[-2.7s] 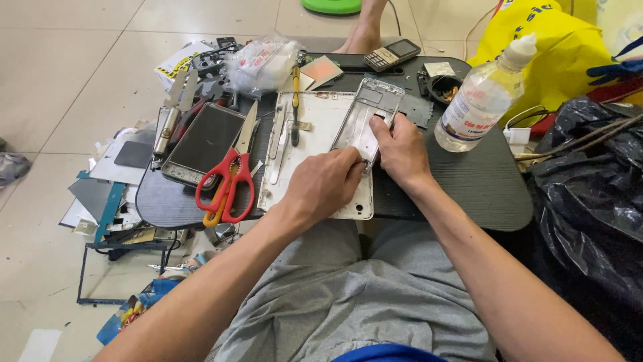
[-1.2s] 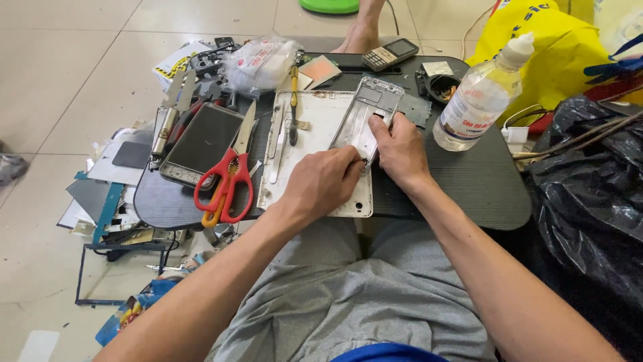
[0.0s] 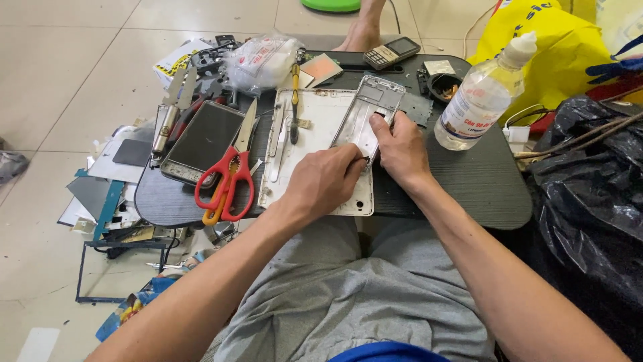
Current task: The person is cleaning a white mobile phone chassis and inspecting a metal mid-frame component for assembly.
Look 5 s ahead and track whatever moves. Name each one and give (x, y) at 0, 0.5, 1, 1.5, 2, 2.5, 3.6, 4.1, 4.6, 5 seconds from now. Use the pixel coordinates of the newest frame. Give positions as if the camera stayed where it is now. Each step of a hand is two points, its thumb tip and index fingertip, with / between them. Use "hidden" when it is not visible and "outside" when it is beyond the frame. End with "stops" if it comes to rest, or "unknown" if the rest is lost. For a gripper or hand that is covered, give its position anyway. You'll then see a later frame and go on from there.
silver metal phone mid-frame: (369, 120) (367, 119) (406, 112) (397, 125) (410, 127) (409, 127) (400, 129) (398, 120) (369, 128) (365, 129)
small metal scraping tool: (366, 159) (364, 159) (347, 137) (342, 134) (347, 131) (349, 137) (339, 139) (348, 141) (361, 160) (367, 162)
left hand: (359, 158)/(356, 166) (359, 162)/(356, 168) (347, 141)/(346, 145) (338, 137)/(340, 143) (342, 134)/(343, 140) (349, 142)/(348, 145) (344, 143)/(344, 145) (345, 143)/(346, 143) (357, 161)/(360, 156) (361, 166)/(362, 161)
right hand: (377, 118)/(383, 133) (375, 118)/(380, 134) (386, 120)/(393, 123) (380, 138)/(380, 138) (389, 132)/(381, 134) (389, 132)/(386, 132) (390, 134)/(397, 139) (396, 115)/(400, 127) (370, 121)/(378, 130) (368, 123)/(378, 133)

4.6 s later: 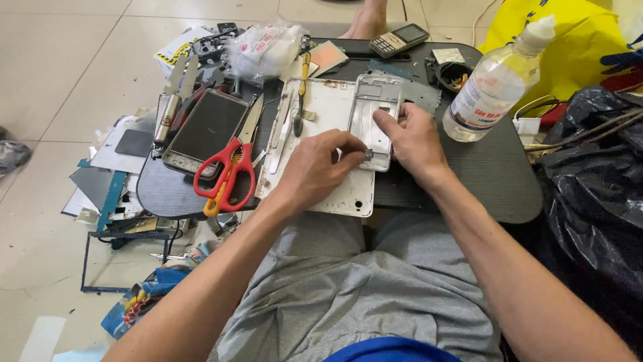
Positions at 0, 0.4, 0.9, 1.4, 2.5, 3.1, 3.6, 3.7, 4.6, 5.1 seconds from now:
left hand: (362, 155)/(365, 150) (366, 160)/(367, 154) (366, 160)/(366, 158) (366, 160)/(368, 159) (367, 162)/(363, 161) stops

